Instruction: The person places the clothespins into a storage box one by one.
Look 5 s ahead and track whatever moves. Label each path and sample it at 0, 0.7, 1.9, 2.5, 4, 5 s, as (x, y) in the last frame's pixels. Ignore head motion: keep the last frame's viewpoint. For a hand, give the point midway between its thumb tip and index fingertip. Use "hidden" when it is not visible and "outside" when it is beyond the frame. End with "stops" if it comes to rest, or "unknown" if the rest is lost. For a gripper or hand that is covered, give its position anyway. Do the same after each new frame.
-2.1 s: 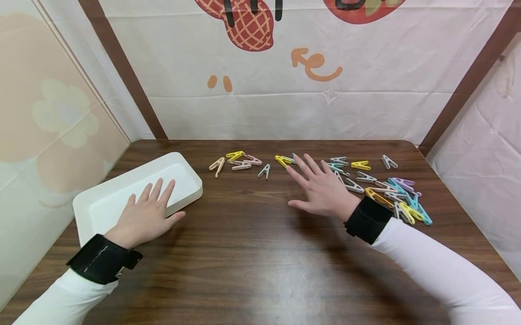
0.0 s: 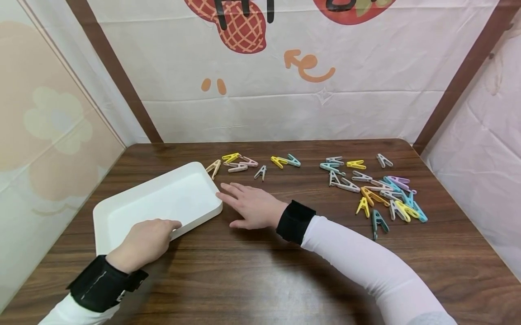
white rectangular storage tray: (155, 208) (168, 211) (210, 203) (242, 201) (283, 202) (282, 202)
left hand: (165, 231) (176, 238) (201, 237) (208, 238) (245, 236) (227, 188)
right hand: (213, 209) (214, 224) (251, 223) (279, 224) (315, 232) (315, 234)

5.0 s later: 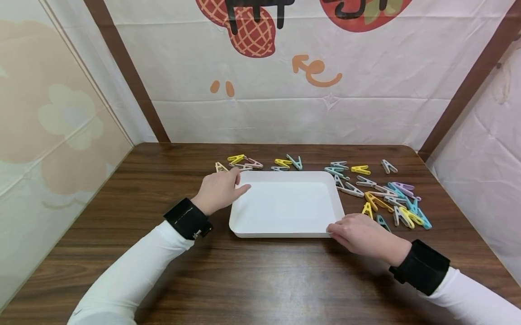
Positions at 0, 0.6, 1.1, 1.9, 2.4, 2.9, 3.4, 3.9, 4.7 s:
small yellow clothespin: (367, 209) (367, 209) (367, 209) (367, 209) (367, 208) (365, 208) (360, 207) (344, 182) (311, 184)
left hand: (233, 188) (227, 197) stops
right hand: (319, 237) (320, 236) (319, 237) (330, 216) (356, 210) (355, 216) (352, 213) (336, 188) (302, 187)

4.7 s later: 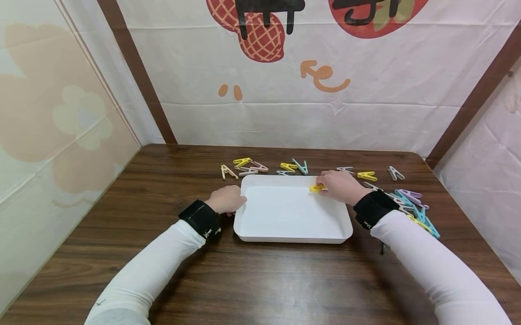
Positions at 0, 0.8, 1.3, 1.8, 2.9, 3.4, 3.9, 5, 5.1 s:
large dark teal clothespin: (383, 246) (383, 246) (383, 246) (383, 246) (385, 233) (385, 234) (376, 218) (321, 197) (320, 196)
right hand: (308, 191) (309, 191) (312, 189) (334, 184) (374, 241) (375, 242) (368, 226) (315, 199) (314, 200)

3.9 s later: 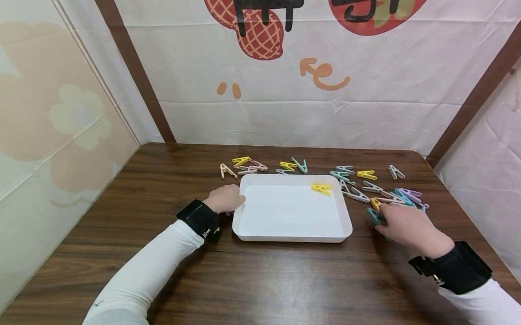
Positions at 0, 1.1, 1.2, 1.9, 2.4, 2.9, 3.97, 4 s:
large dark teal clothespin: (376, 218) (320, 196) stops
right hand: (368, 225) (315, 198) (314, 199) (314, 199) (344, 183) (373, 206) (371, 215) (371, 215)

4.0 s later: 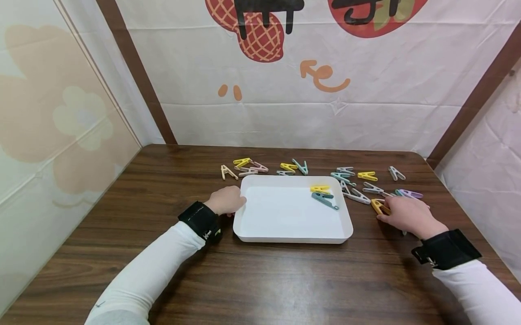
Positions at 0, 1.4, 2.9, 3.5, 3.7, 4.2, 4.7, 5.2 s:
large orange clothespin: (379, 207) (318, 199) (317, 206) stops
right hand: (372, 216) (313, 206) (312, 211) (322, 202) (337, 198) (374, 197) (399, 224) (395, 230)

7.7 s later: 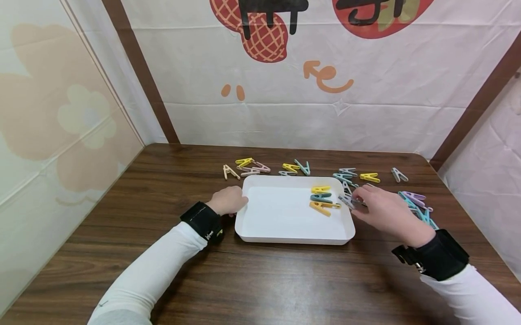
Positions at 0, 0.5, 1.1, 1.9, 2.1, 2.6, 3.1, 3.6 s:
light grey clothespin: (347, 200) (330, 210) (326, 218) (329, 217) stops
right hand: (342, 207) (325, 216) (322, 221) (322, 217) (322, 212) (354, 187) (356, 198) (340, 196)

